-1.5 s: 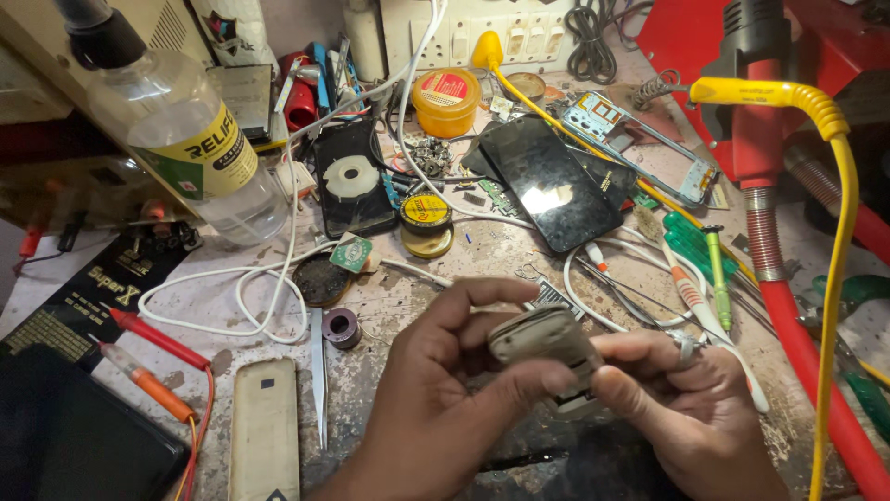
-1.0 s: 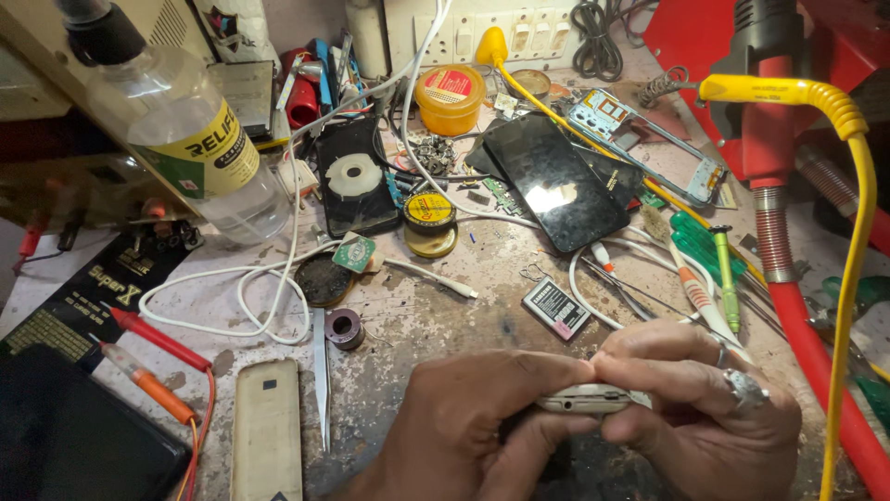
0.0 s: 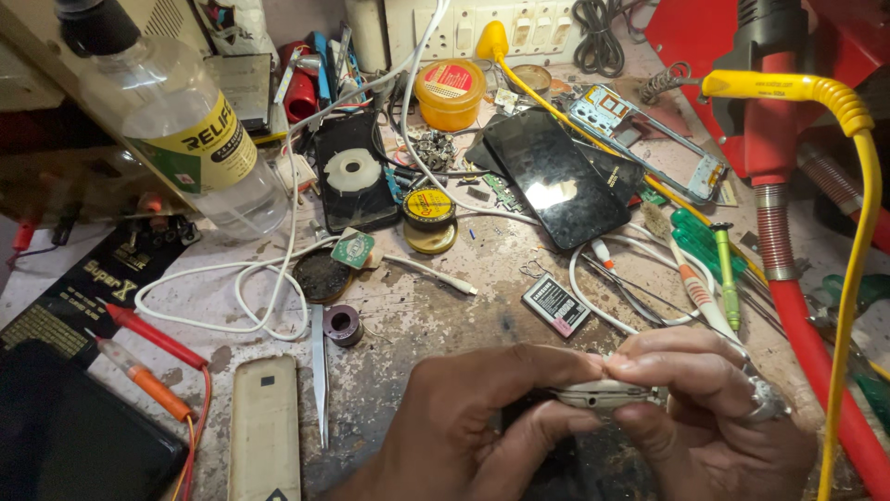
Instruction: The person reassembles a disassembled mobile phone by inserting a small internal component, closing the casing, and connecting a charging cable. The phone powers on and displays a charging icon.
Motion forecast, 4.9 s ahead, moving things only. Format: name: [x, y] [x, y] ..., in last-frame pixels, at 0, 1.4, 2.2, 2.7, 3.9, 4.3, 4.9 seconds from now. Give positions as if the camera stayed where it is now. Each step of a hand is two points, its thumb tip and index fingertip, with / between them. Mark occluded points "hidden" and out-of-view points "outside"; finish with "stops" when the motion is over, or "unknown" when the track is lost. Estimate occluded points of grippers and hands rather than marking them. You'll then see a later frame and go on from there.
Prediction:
beige keypad phone: [598, 395] [592, 377] [595, 377] [575, 379] [585, 377] [581, 377] [569, 358]
left hand: [572, 417]/[583, 372] [566, 401]/[573, 345] [574, 402]/[577, 346] [576, 425]/[573, 353] [544, 392]/[575, 372] [518, 400]/[564, 370] [514, 371]/[557, 331]
right hand: [619, 402]/[631, 371] [610, 380]/[612, 349] [604, 384]/[612, 360] [606, 387]/[617, 355] [609, 396]/[628, 357] [595, 408]/[627, 364] [641, 318]/[667, 300]

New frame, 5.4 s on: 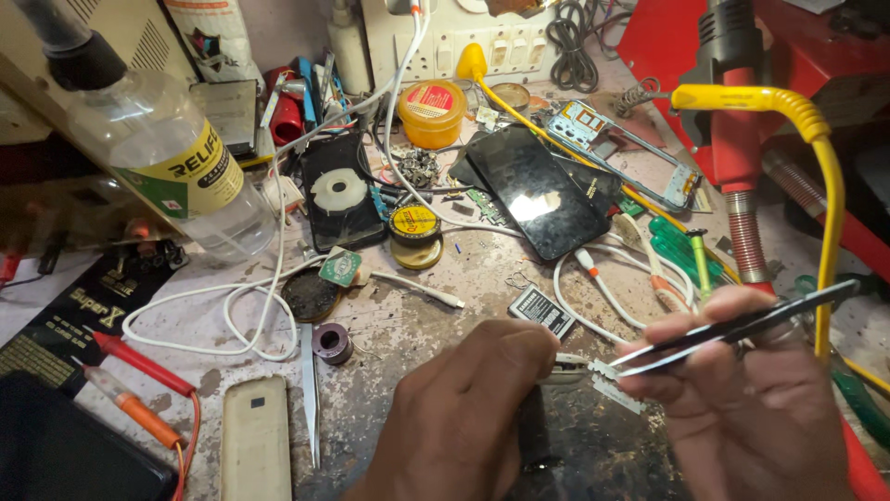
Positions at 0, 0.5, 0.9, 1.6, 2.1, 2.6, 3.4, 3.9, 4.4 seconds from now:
beige keypad phone: [559, 370] [562, 369] [562, 373] [562, 374] [560, 365] [565, 351] [564, 365] stops
black tweezers: [734, 328] [727, 356] [718, 366] [728, 378] [722, 371] [731, 354] [720, 361] stops
left hand: [504, 388]/[542, 347] [508, 389]/[546, 348] [512, 388]/[536, 370] [507, 392]/[536, 370] [511, 389]/[537, 363] [511, 383]/[546, 343] [519, 383]/[541, 362] [514, 383]/[539, 366] [526, 386]/[539, 371]
right hand: [706, 344]/[711, 296] [669, 370]/[690, 334] [663, 376]/[684, 345] [657, 379]/[686, 369] [655, 369]/[679, 364] [654, 349]/[679, 350] [652, 370]/[683, 341] [655, 367]/[683, 347] [659, 365]/[683, 348]

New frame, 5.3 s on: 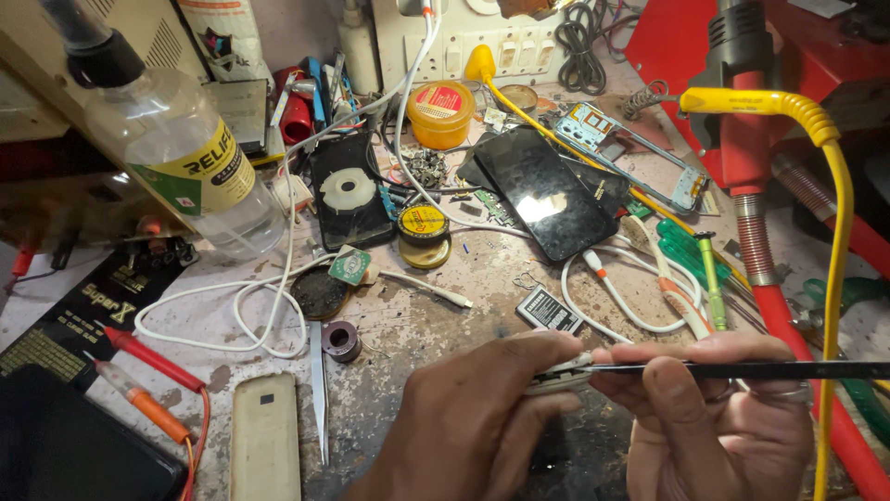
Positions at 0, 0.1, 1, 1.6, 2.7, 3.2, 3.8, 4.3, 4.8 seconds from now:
beige keypad phone: [560, 376] [562, 379] [551, 372] [566, 385] [592, 388] [591, 396] [605, 406] [594, 406] [575, 409]
black tweezers: [740, 370] [739, 373] [626, 310] [607, 296] stops
left hand: [565, 401]/[565, 346] [568, 401]/[568, 349] [554, 393]/[562, 354] [573, 415]/[557, 358] [571, 413]/[581, 347] [556, 423]/[579, 371] [584, 434]/[585, 384] [582, 428]/[582, 390] [568, 435]/[566, 384]
right hand: [668, 370]/[700, 350] [673, 369]/[700, 358] [630, 343]/[626, 286] [592, 400]/[598, 355] [600, 404]/[613, 363] [596, 398]/[601, 370] [628, 424]/[629, 390] [605, 408]/[613, 394] [606, 411]/[623, 374]

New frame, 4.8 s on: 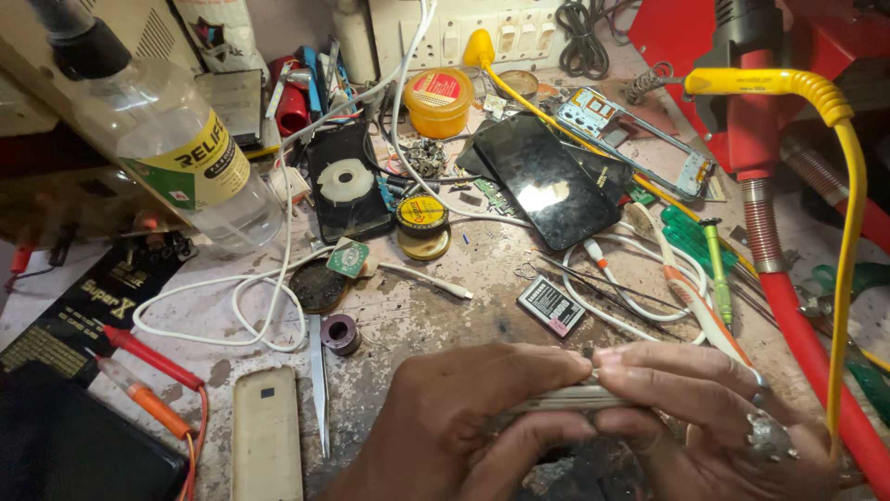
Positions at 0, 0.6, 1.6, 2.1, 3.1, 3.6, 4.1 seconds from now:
beige keypad phone: [577, 399] [572, 372] [603, 367] [582, 383] [594, 374] [588, 372] [576, 357]
left hand: [569, 426]/[567, 374] [561, 410]/[560, 346] [563, 402]/[556, 342] [557, 408]/[560, 368] [518, 343]/[550, 286] [495, 319]/[530, 287] [522, 356]/[525, 288]
right hand: [609, 400]/[626, 363] [611, 383]/[623, 353] [653, 377]/[667, 340] [599, 403]/[623, 357] [610, 359]/[601, 336] [680, 373]/[631, 320] [650, 365]/[612, 303]

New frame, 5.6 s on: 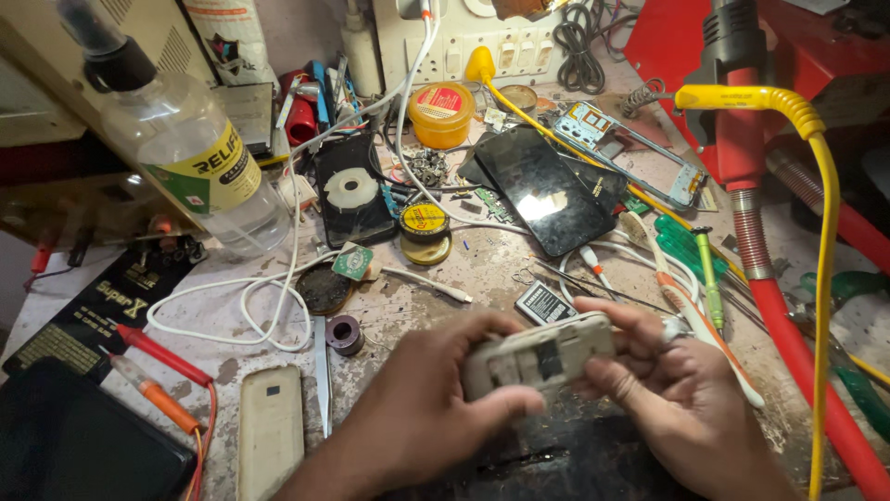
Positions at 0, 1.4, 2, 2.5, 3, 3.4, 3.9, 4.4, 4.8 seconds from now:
beige keypad phone: [540, 358] [530, 399] [528, 386] [516, 387] [549, 432] [585, 438] [524, 402] [537, 430] [516, 386]
light green precision screwdriver: [709, 280] [684, 206] [493, 251] [454, 267] [464, 268] [448, 279] [461, 281] [461, 300] [576, 259]
left hand: [531, 402]/[520, 350] [506, 433]/[517, 364] [513, 436]/[520, 366] [508, 436]/[494, 352] [523, 443]/[542, 392] [563, 447]/[567, 406] [544, 410]/[546, 374] [557, 444]/[546, 400] [524, 357]/[534, 320]
right hand: [596, 371]/[582, 313] [670, 223]/[673, 187] [469, 281]/[475, 246] [449, 283]/[462, 270] [451, 296]/[454, 272] [438, 299]/[453, 280] [459, 291]/[459, 276] [479, 275]/[488, 265] [556, 277]/[551, 295]

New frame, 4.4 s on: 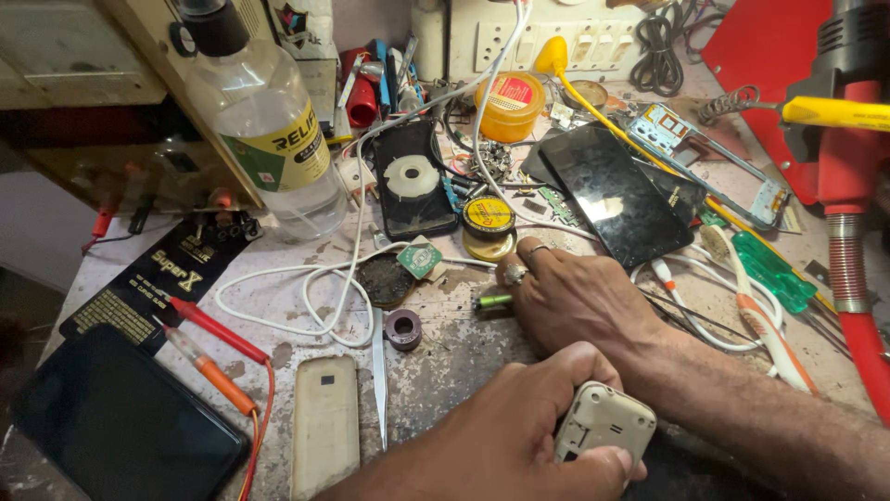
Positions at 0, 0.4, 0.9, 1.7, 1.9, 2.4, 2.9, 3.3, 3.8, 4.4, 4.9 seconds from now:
beige keypad phone: [595, 448] [572, 398] [568, 403] [570, 413] [563, 414] [564, 417] [565, 422] [565, 421] [559, 420] stops
light green precision screwdriver: [506, 301] [649, 271] [620, 310] [723, 274] [736, 273] [702, 298] [680, 308] [656, 313] [646, 313] [641, 312] [632, 296]
left hand: [620, 466]/[603, 416] [585, 369]/[594, 330] [577, 366]/[578, 335] [580, 374]/[587, 345] [574, 368]/[593, 336] [584, 376]/[608, 345] [583, 381]/[604, 343] [576, 379]/[585, 360] [577, 376]/[588, 353] [576, 374]/[582, 357] [579, 377]/[580, 363]
right hand: [524, 276]/[533, 266] [617, 287]/[606, 305] [589, 323]/[587, 331] [721, 288]/[716, 256] [724, 290]/[757, 221] [652, 320]/[753, 238] [655, 326]/[770, 268] [658, 331]/[746, 281] [622, 335]/[717, 270] [628, 331]/[716, 271] [626, 329]/[698, 267]

